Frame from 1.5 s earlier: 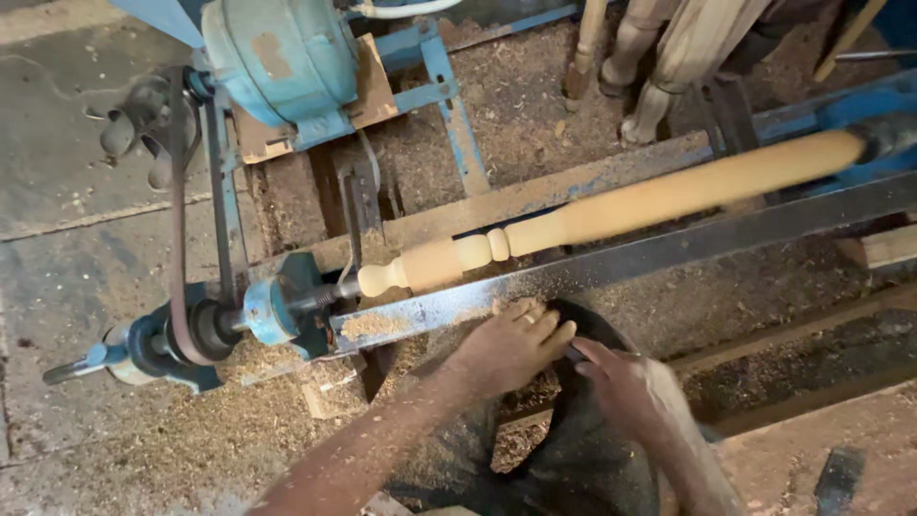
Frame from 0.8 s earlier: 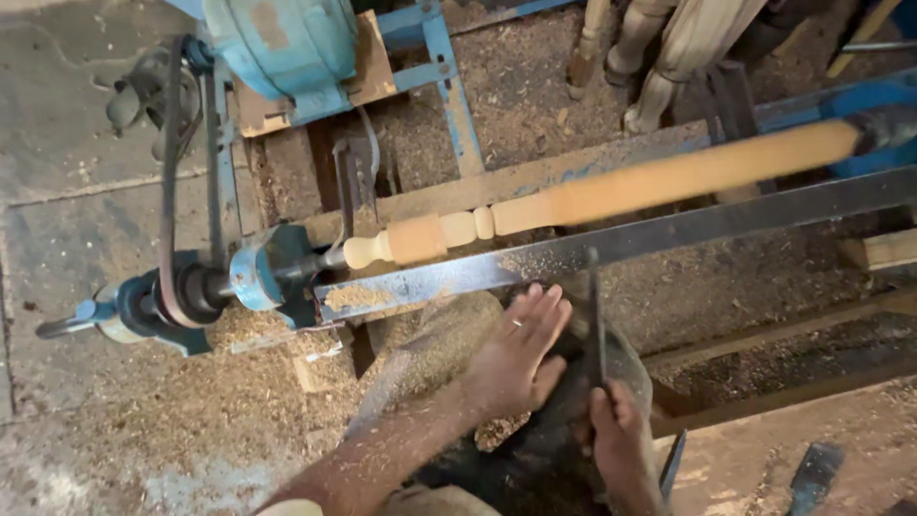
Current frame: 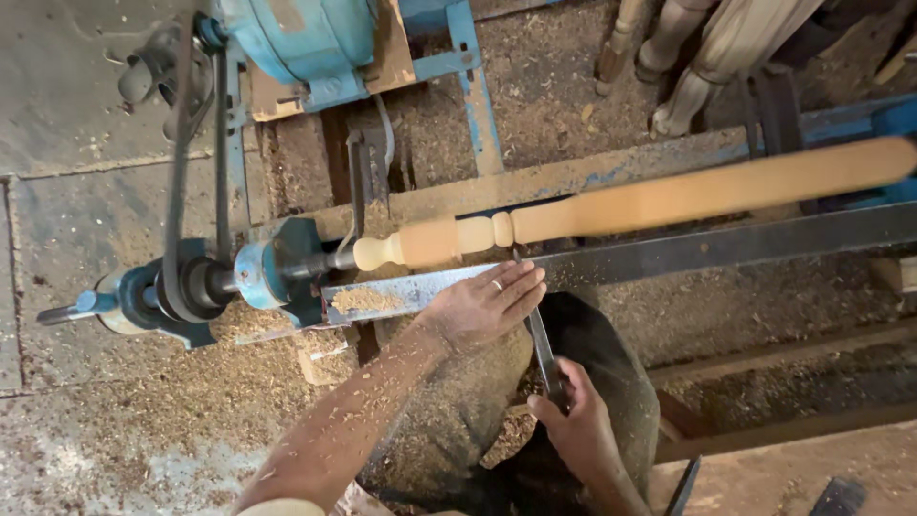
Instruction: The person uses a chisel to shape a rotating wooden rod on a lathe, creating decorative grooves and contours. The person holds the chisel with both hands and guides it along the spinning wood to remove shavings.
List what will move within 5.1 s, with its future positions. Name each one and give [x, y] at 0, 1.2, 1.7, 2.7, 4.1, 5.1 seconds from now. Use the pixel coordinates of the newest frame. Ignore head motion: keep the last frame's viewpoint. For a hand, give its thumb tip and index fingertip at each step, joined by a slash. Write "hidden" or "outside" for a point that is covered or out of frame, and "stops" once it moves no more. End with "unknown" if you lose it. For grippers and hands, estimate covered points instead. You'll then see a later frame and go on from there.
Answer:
flat steel chisel: [543, 348] [538, 334] [536, 337] [561, 337] [559, 320] [522, 339]
left hand: [511, 317]/[538, 285] [509, 306]/[532, 277] [511, 304]/[531, 276] [496, 416]/[523, 401] [503, 316]/[542, 284] [521, 317]/[525, 290]
right hand: [535, 388]/[549, 354] [549, 384]/[550, 346] [546, 379]/[548, 344] [554, 377]/[550, 362] [585, 354]/[577, 318] [527, 384]/[537, 351]

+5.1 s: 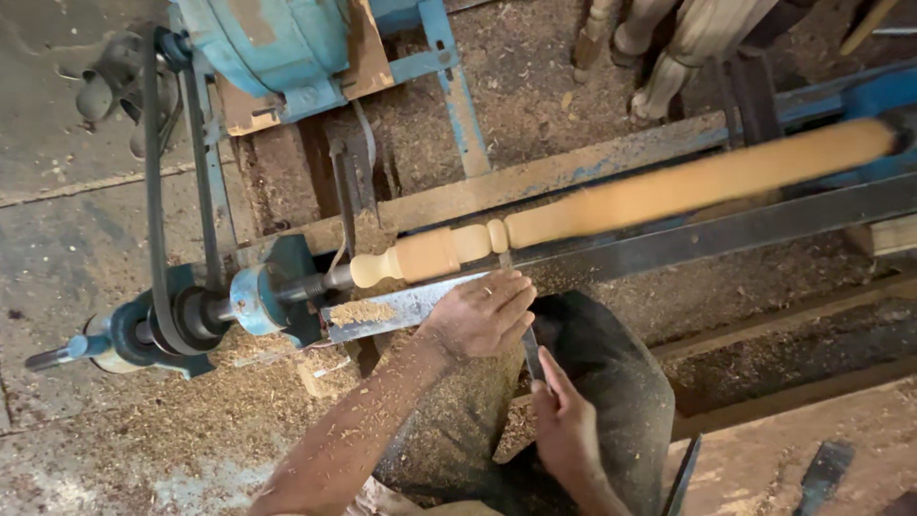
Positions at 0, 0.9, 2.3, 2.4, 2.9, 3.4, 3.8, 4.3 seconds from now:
flat steel chisel: [529, 341] [529, 347] [546, 334] [539, 341] [509, 359] [569, 326] [551, 333] [534, 351]
left hand: [528, 320]/[530, 293] [527, 321]/[527, 295] [531, 323]/[532, 284] [531, 323]/[531, 285] [522, 322]/[516, 290] [532, 331]/[549, 285] [533, 331]/[540, 285] [539, 326]/[538, 284]
right hand: [537, 385]/[544, 351] [533, 393]/[544, 356] [562, 376]/[564, 343] [548, 383]/[552, 348] [500, 391]/[515, 356] [580, 359]/[581, 323] [560, 372]/[561, 335] [530, 377]/[537, 343]

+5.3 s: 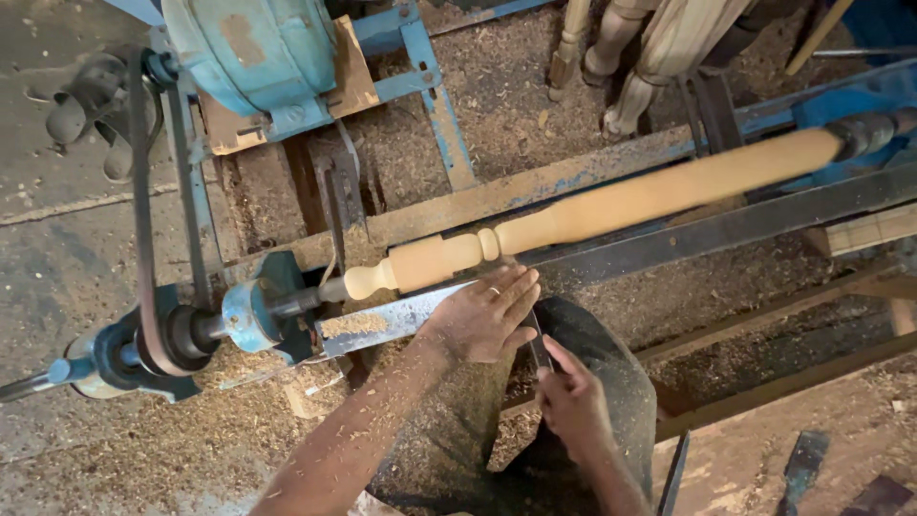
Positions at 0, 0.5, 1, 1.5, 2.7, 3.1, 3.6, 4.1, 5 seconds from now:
flat steel chisel: [537, 344] [563, 321] [553, 330] [537, 341] [503, 359] [527, 350] [554, 328] [569, 319] [538, 342]
left hand: [532, 333]/[534, 282] [526, 338]/[545, 282] [532, 338]/[537, 286] [532, 334]/[528, 284] [531, 328]/[524, 280] [534, 331]/[529, 281] [536, 334]/[541, 278] [535, 336]/[552, 278] [542, 329]/[530, 277]
right hand: [540, 373]/[544, 339] [580, 354]/[573, 319] [566, 366]/[561, 331] [542, 374]/[545, 341] [494, 377]/[504, 346] [525, 373]/[532, 341] [563, 361]/[562, 328] [584, 354]/[577, 319] [542, 371]/[545, 337]

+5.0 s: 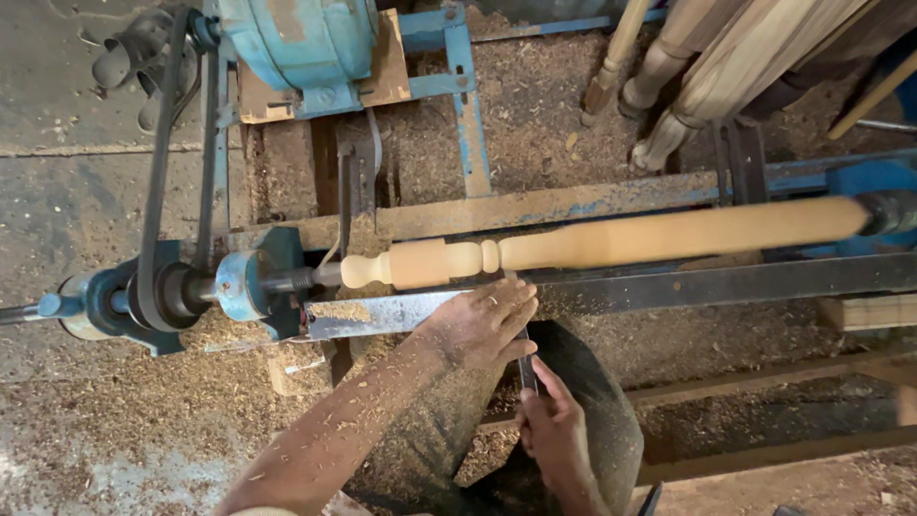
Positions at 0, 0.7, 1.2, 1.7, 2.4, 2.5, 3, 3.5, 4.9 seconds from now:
flat steel chisel: [526, 364] [495, 374] [490, 379] [508, 372] [538, 350] [540, 349] [548, 349] [540, 350] [493, 377]
left hand: [532, 353]/[529, 298] [529, 346]/[520, 299] [523, 352]/[519, 306] [520, 356]/[521, 301] [510, 358]/[533, 301] [511, 358]/[533, 301] [514, 359]/[537, 302] [512, 358]/[535, 312] [522, 356]/[517, 310]
right hand: [524, 394]/[533, 360] [485, 393]/[495, 363] [472, 387]/[492, 363] [503, 395]/[518, 365] [544, 388]/[546, 352] [547, 386]/[549, 351] [555, 386]/[556, 351] [545, 382]/[551, 354] [484, 391]/[497, 363]

